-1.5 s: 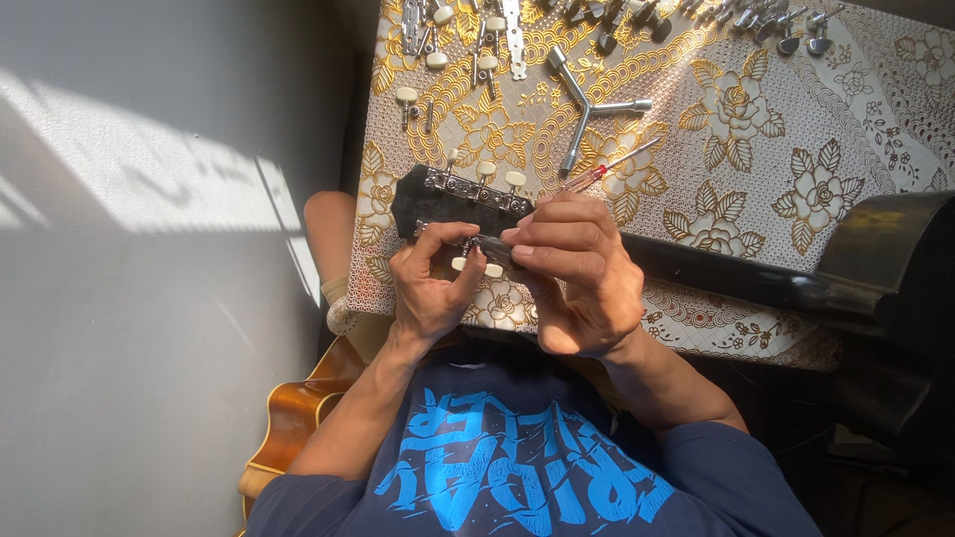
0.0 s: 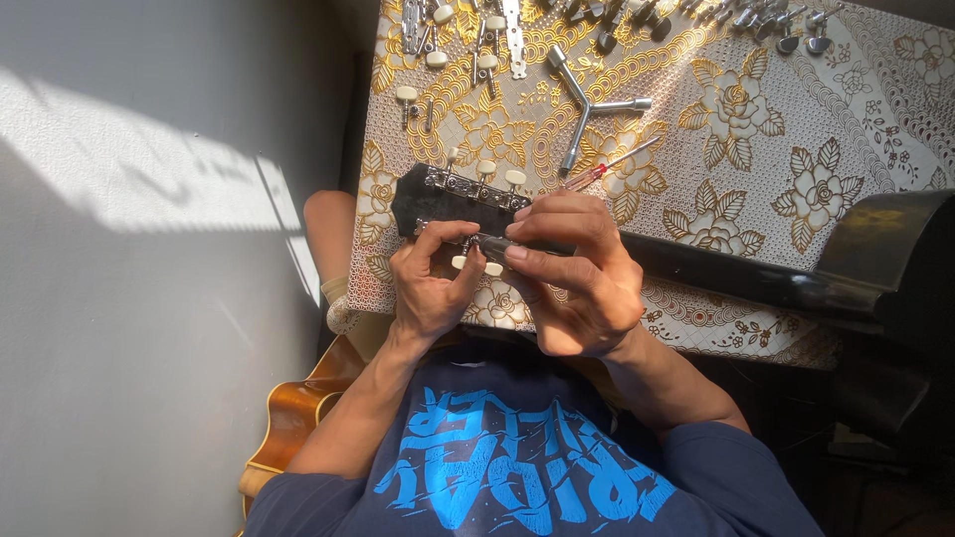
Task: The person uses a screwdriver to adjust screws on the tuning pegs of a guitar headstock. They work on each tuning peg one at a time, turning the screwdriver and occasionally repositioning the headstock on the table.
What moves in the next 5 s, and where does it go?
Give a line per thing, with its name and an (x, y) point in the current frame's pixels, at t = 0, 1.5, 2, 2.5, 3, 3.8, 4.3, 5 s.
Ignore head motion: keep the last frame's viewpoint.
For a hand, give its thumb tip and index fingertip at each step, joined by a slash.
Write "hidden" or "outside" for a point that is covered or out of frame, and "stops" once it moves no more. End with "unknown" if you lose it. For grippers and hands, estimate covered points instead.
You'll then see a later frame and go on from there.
black-handled screwdriver: (498, 248) (500, 249) (499, 251) (497, 254) (520, 255) (706, 205) (693, 203) (693, 203)
left hand: (480, 246)/(477, 233) (479, 246)/(479, 233) (479, 248)/(479, 234) (478, 249)/(478, 236) (481, 246)/(479, 233) (485, 244)/(481, 233) (480, 251)/(480, 233) (455, 257)/(472, 212)
right hand: (501, 269)/(505, 255) (501, 271)/(505, 257) (502, 273)/(506, 263) (507, 278)/(504, 272) (552, 281)/(542, 279) (623, 193)/(621, 202) (493, 249)/(475, 250) (475, 245)/(478, 250)

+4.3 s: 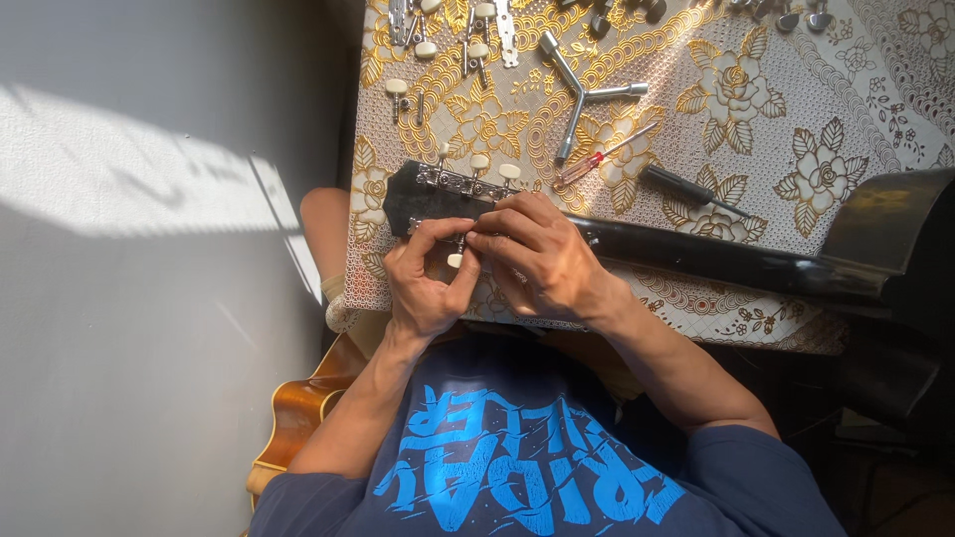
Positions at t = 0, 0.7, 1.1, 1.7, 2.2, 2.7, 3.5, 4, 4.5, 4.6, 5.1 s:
black guitar: (698, 257) (700, 257) (704, 259) (697, 257) (679, 268) (679, 268) (679, 268) (677, 255) (680, 255) (681, 255) (686, 261)
metal tuner post: hidden hidden hidden hidden (378, 146) (391, 142) (396, 140) stops
small tuner gear with screw: (472, 235) (464, 235) (472, 236) (497, 208) (487, 146) (418, 123) (400, 136) (406, 131) stops
left hand: (474, 246)/(472, 228) (449, 254)/(463, 207) (453, 253)/(451, 194) (430, 280)/(438, 224) (382, 154)/(371, 140) (384, 135)/(378, 145) (387, 151)/(385, 142) (440, 256)/(447, 238) (449, 253)/(455, 248) (450, 253)/(454, 246) (439, 257)/(448, 250)
right hand: (485, 244)/(467, 246) (467, 240)/(470, 245) (476, 239)/(481, 244) (500, 213)/(505, 212) (490, 150)/(502, 155) (427, 121)/(436, 123) (405, 143)/(413, 138) (455, 282)/(458, 275) (452, 279)/(454, 278) (455, 278)/(454, 275) (458, 298)/(456, 287)

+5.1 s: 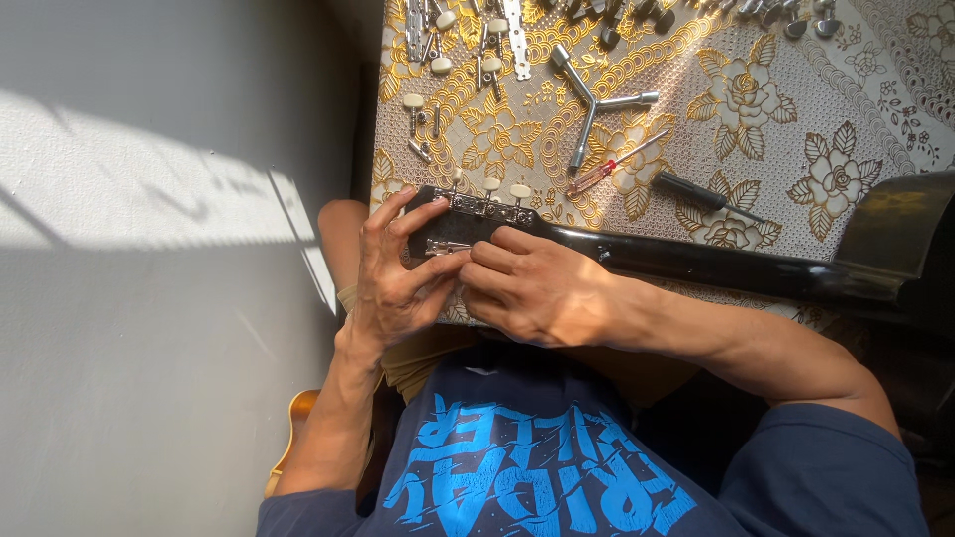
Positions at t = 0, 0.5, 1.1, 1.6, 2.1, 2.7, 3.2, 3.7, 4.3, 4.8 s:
black-handled screwdriver: (706, 197) hidden hidden hidden hidden (743, 186) (592, 262) (588, 270) (588, 267) (580, 279)
tuning key with cream knob: hidden (468, 146) (435, 163) stops
left hand: (461, 262)/(469, 255) (411, 163)/(399, 148) (420, 168)/(413, 148) (383, 182)/(382, 167) (390, 259)/(390, 252) (464, 276)/(458, 270) (501, 263)/(490, 246) (518, 249)/(521, 246) (506, 252)/(503, 238) (511, 247)/(506, 238)
right hand: (482, 301)/(478, 291) (482, 157)/(476, 164) (453, 165)/(449, 169) (514, 92)/(517, 102) (649, 159)/(659, 151) (712, 190)/(749, 155) (582, 278)/(611, 251) (575, 285)/(601, 262) (584, 281)/(612, 258) (589, 300)/(600, 277)

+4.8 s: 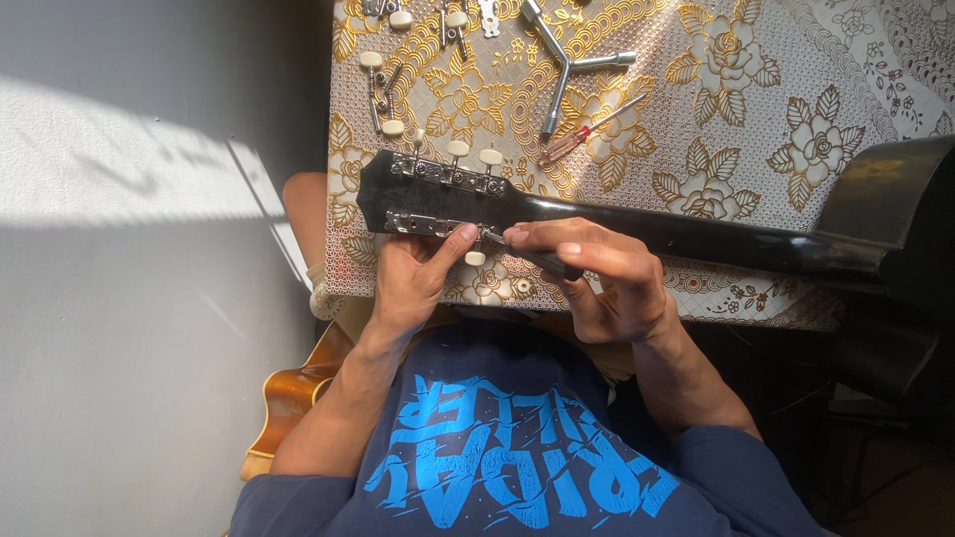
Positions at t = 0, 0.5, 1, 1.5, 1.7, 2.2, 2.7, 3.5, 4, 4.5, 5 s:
black-handled screwdriver: (537, 257) (519, 256) (508, 253) (506, 261) (505, 264) (502, 273) (510, 261) (528, 258) stops
right hand: (550, 278)/(559, 254) (512, 285)/(534, 260) (514, 274)/(526, 265) (573, 226)/(524, 286) (568, 229)/(532, 286) (544, 262)/(524, 263) (519, 281)/(531, 263) (541, 281)/(549, 267) (541, 281)/(540, 263) (536, 279)/(540, 261) (529, 290)/(545, 272)

